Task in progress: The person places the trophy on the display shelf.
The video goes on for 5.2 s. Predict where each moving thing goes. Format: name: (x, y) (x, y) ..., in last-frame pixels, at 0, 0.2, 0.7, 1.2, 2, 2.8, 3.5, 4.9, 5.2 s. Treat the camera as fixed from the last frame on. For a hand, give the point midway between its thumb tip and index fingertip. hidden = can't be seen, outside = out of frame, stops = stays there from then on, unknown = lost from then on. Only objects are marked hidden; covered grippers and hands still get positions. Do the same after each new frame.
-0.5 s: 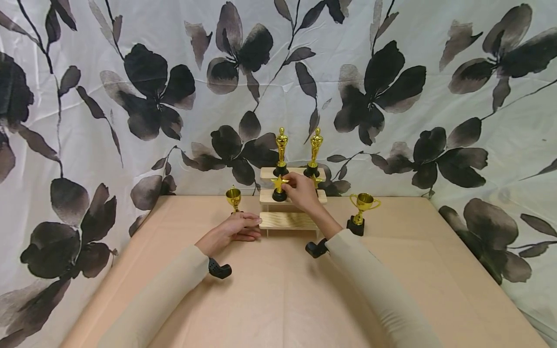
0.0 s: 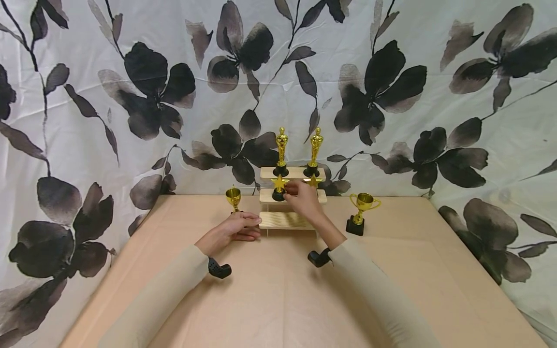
right hand: (291, 189) (294, 194) (301, 209) (325, 218) (370, 203) (385, 203) (370, 213) (367, 211) (365, 209)

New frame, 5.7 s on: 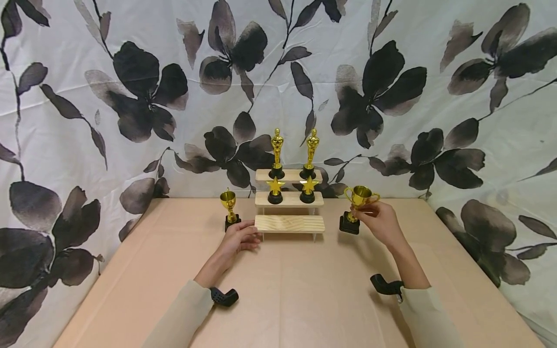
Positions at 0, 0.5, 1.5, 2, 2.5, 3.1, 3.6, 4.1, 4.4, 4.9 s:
gold two-handled cup trophy: (354, 210) (349, 207) (323, 205) (313, 205) stops
right hand: (361, 208) (354, 206) (329, 204) (318, 206) (314, 207) (315, 208) (318, 208) (335, 200) (329, 211) (277, 221)

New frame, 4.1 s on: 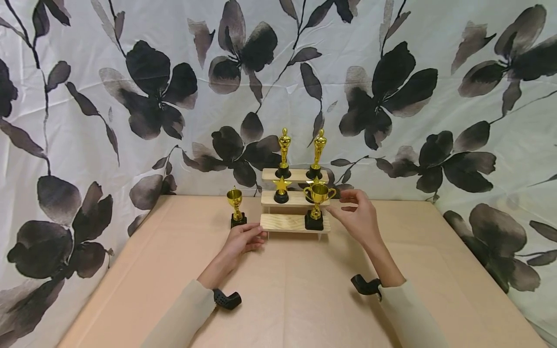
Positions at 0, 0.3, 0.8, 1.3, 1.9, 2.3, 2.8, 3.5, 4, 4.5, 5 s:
gold two-handled cup trophy: (237, 209) (237, 209) (237, 209) (237, 209) (235, 208) (238, 203) (245, 194) (265, 211) (274, 213) (280, 210) (280, 211)
right hand: (341, 201) (336, 212) (283, 221) (258, 205) (240, 196) (242, 191) (250, 183) (270, 198) (279, 199) (286, 197) (289, 200)

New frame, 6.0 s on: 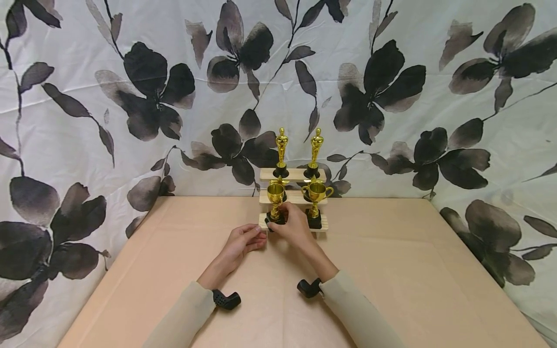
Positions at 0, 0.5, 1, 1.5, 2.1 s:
right hand: (280, 216) (285, 214) (288, 213) (288, 215) (296, 222)

